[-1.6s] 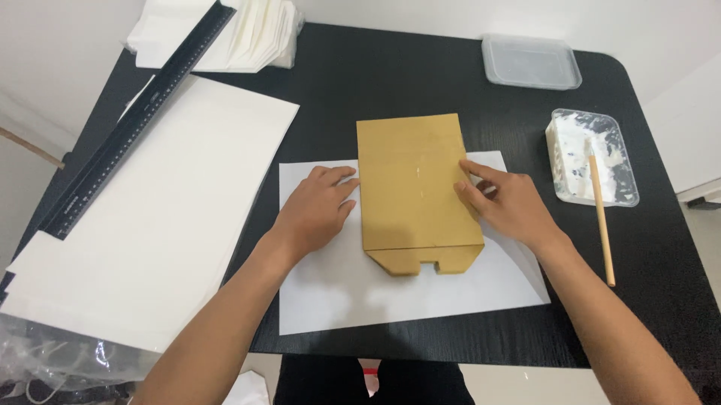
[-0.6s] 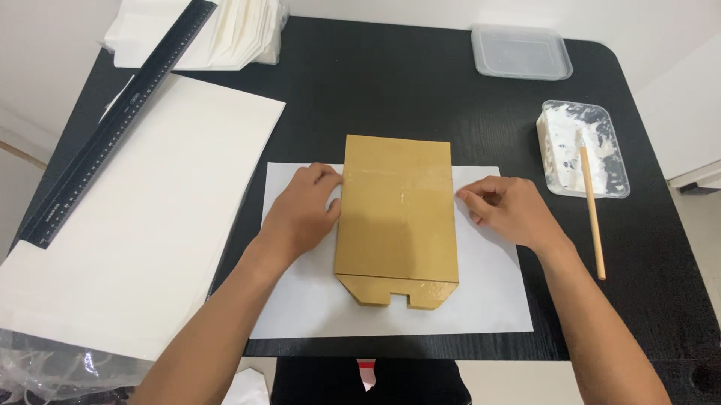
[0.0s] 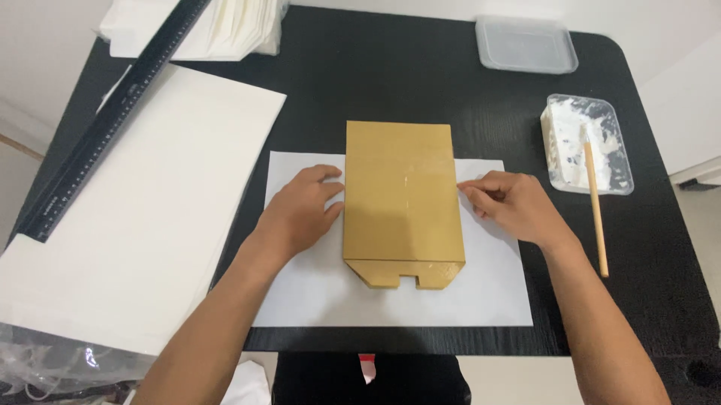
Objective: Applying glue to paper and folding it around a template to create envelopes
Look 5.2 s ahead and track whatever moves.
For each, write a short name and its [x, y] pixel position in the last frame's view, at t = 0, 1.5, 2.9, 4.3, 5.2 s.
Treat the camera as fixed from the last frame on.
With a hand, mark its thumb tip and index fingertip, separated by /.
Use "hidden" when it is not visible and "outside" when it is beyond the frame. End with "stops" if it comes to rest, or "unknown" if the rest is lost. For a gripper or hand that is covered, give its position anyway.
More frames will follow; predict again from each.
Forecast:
right hand: [471, 196]/[461, 187] [476, 201]/[472, 176] [462, 207]/[458, 180] stops

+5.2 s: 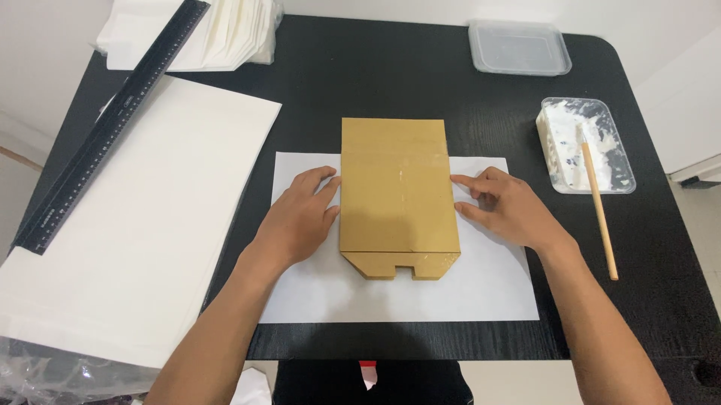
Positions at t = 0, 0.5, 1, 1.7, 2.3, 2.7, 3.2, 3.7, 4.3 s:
tan cardboard template: [398, 196] [425, 205] [425, 205] [425, 205] [425, 205] [425, 205] [425, 205] [427, 201] [424, 195]
white paper sheet: [397, 292] [397, 292] [398, 295] [430, 299] [394, 255] [396, 247] stops
left hand: [336, 204]/[338, 182] [335, 204]/[318, 170] [332, 208]/[312, 163] [392, 200]/[360, 188] [392, 204]/[395, 180] [394, 207]/[388, 172] stops
right hand: [458, 208]/[455, 180] [458, 207]/[455, 179] [458, 208]/[455, 179] [461, 210]/[458, 180] [461, 209]/[458, 181] [461, 209]/[458, 181] [458, 208]/[455, 181] [472, 196]/[486, 155] [497, 197]/[524, 160]

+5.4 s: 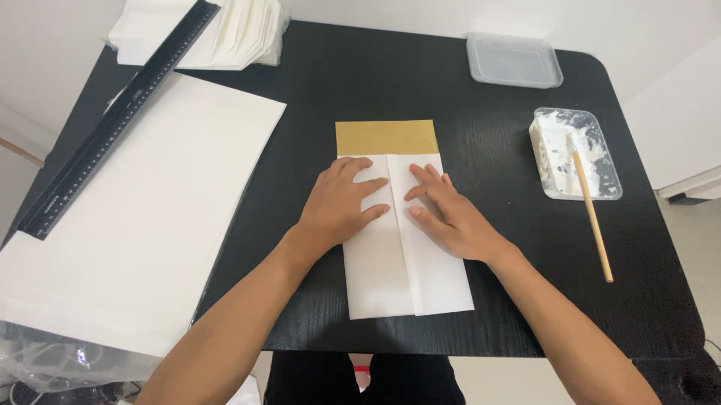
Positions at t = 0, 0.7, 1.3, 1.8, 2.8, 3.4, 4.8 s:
left hand: [386, 205]/[384, 183] [382, 205]/[381, 180] [388, 211]/[388, 188] [389, 211]/[395, 193] [389, 211]/[388, 187] [388, 212]/[392, 192] [361, 239]/[374, 219]
right hand: [410, 210]/[405, 201] [422, 201]/[411, 172] [419, 200]/[429, 167] [429, 202]/[438, 169] [422, 213]/[426, 177] [420, 212]/[424, 178] [410, 218]/[401, 187]

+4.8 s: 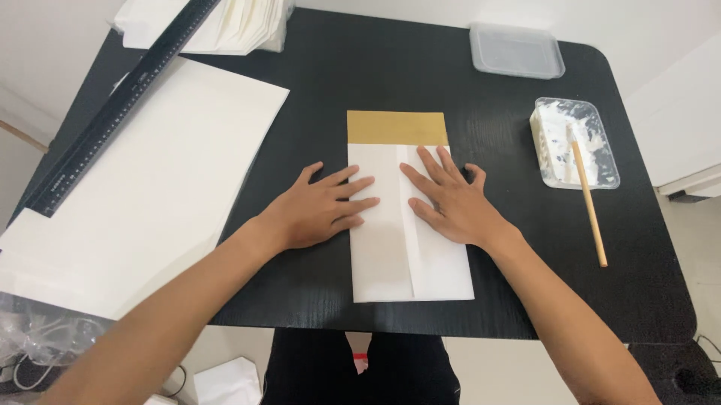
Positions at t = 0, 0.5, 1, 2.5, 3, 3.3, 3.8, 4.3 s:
tan cardboard template: [397, 127] [397, 127] [397, 127] [378, 129] [347, 142] [390, 181] [407, 193] [397, 197]
white paper sheet: [407, 222] [405, 222] [403, 223] [403, 224] [396, 236] [400, 249] [409, 244] [398, 243]
left hand: [362, 222]/[375, 204] [339, 315]/[354, 293] [359, 219]/[368, 209] [368, 206]/[400, 204] [356, 223]/[389, 212] [352, 218]/[383, 201] [404, 174]/[410, 168] [387, 178]/[390, 172]
right hand: [410, 202]/[402, 172] [407, 201]/[400, 171] [404, 201]/[395, 171] [457, 332]/[467, 281] [451, 327]/[458, 295] [484, 288]/[497, 247] [523, 270]/[550, 236] [567, 215]/[615, 191]

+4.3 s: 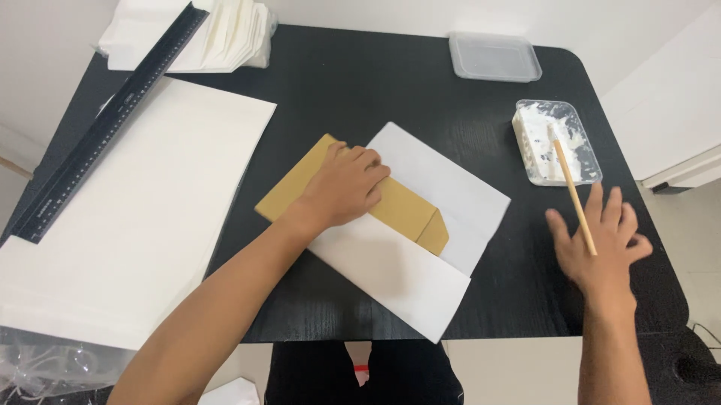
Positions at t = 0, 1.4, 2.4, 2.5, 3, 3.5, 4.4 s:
wooden-handled glue brush: [572, 190] [630, 116] [638, 130] [639, 129] [647, 131] stops
right hand: [553, 211]/[598, 185] [607, 121]/[596, 121] [626, 129]/[621, 126] [625, 129]/[617, 130] [628, 130]/[616, 132] [632, 123]/[621, 128] [642, 122]/[625, 135]

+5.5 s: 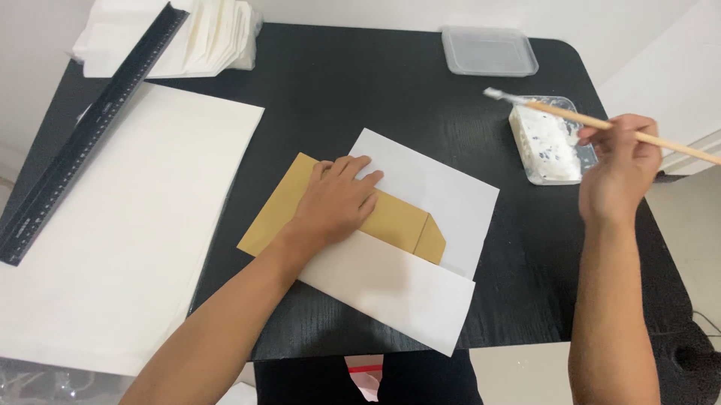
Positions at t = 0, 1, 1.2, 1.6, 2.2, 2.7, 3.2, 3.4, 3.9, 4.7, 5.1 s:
wooden-handled glue brush: [611, 127] [469, 155] [467, 157] [467, 161] [479, 169] [493, 174] [504, 178] [510, 180] [519, 186] [536, 196] [540, 201]
right hand: [621, 119]/[615, 130] [436, 149]/[440, 142] [435, 151]/[438, 145] [439, 157]/[441, 150] [454, 166]/[456, 158] [467, 173]/[465, 163] [483, 176]/[481, 172] [490, 174]/[487, 173] [497, 183]/[493, 177] [513, 198]/[506, 187] [519, 205]/[510, 193]

